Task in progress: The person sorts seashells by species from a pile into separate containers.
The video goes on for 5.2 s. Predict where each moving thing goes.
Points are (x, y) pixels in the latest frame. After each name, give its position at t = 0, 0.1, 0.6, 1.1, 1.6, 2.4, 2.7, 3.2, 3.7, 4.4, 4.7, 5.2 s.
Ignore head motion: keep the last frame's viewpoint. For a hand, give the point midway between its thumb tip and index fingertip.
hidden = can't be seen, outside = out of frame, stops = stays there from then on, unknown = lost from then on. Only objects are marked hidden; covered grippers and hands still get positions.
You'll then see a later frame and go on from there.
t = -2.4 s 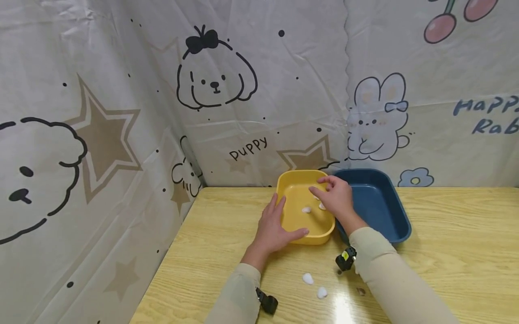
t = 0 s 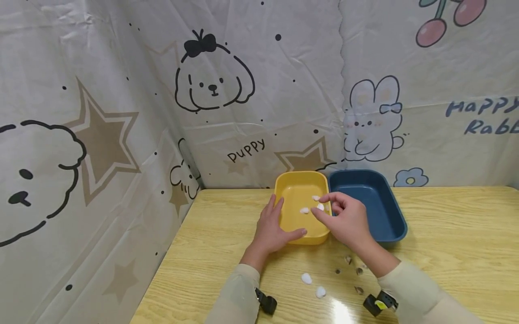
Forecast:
white clam shell: (320, 292) (320, 292) (320, 292) (320, 292) (320, 292) (320, 292) (320, 292) (320, 292) (320, 292) (321, 290) (320, 288) (319, 275)
right hand: (314, 205) (315, 208) (319, 223) (323, 242) (322, 260) (321, 275) (320, 281) (318, 288) (317, 289) (319, 289) (318, 286) (317, 274)

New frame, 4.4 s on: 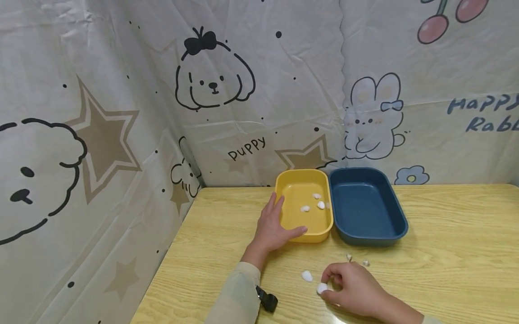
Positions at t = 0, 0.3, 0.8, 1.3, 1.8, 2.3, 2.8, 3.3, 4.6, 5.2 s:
white clam shell: (322, 288) (321, 286) (320, 273) (318, 257) (314, 238) (313, 219) (312, 203) (313, 192) (307, 187) (307, 191)
right hand: (319, 287) (318, 284) (318, 271) (316, 256) (313, 237) (312, 219) (311, 204) (313, 192) (307, 187) (308, 186)

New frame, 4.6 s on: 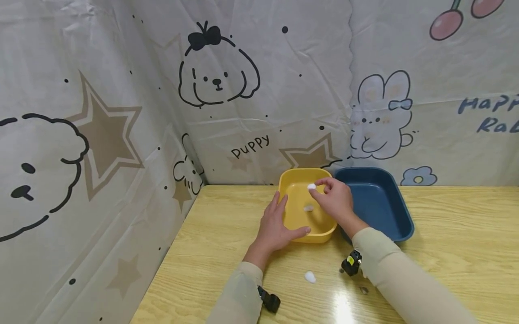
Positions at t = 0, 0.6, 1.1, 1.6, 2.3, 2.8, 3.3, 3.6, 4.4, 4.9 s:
right hand: (311, 186) (312, 186) (312, 184) (313, 188) (313, 209) (314, 231) (314, 248) (313, 254) (308, 270) (308, 274)

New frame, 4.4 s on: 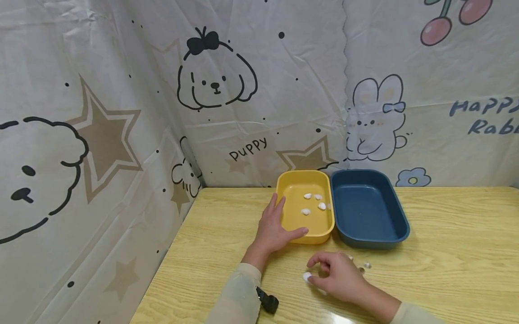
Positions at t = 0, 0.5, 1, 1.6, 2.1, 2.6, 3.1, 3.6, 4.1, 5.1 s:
white clam shell: (307, 276) (307, 276) (309, 277) (309, 278) (309, 277) (311, 263) (311, 242) (307, 219) (306, 202) (307, 185)
right hand: (306, 270) (306, 274) (305, 275) (307, 275) (308, 275) (310, 262) (308, 241) (307, 219) (306, 203) (307, 185)

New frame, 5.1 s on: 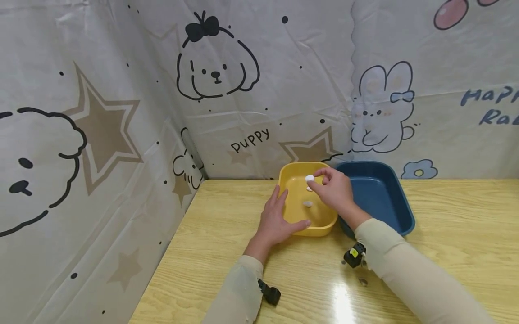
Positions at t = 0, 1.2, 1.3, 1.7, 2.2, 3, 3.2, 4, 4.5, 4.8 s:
right hand: (310, 179) (312, 177) (314, 177) (323, 179) (328, 187) (344, 218) (347, 225) (357, 256) (358, 271) (358, 277)

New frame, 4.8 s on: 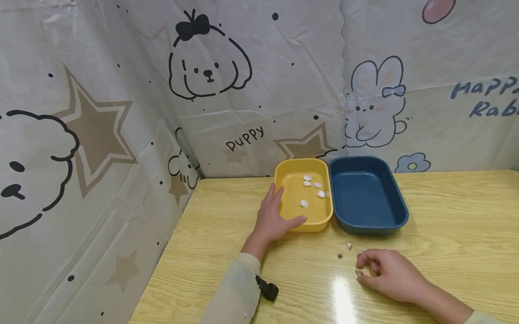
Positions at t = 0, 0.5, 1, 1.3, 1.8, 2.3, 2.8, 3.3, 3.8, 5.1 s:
small brown spiral shell: (358, 274) (359, 272) (359, 267) (359, 259) (355, 237) (350, 208) (346, 186) (347, 182) (346, 184) (360, 203)
right hand: (353, 270) (354, 270) (355, 266) (355, 258) (352, 237) (346, 208) (341, 188) (344, 182) (343, 184) (350, 188)

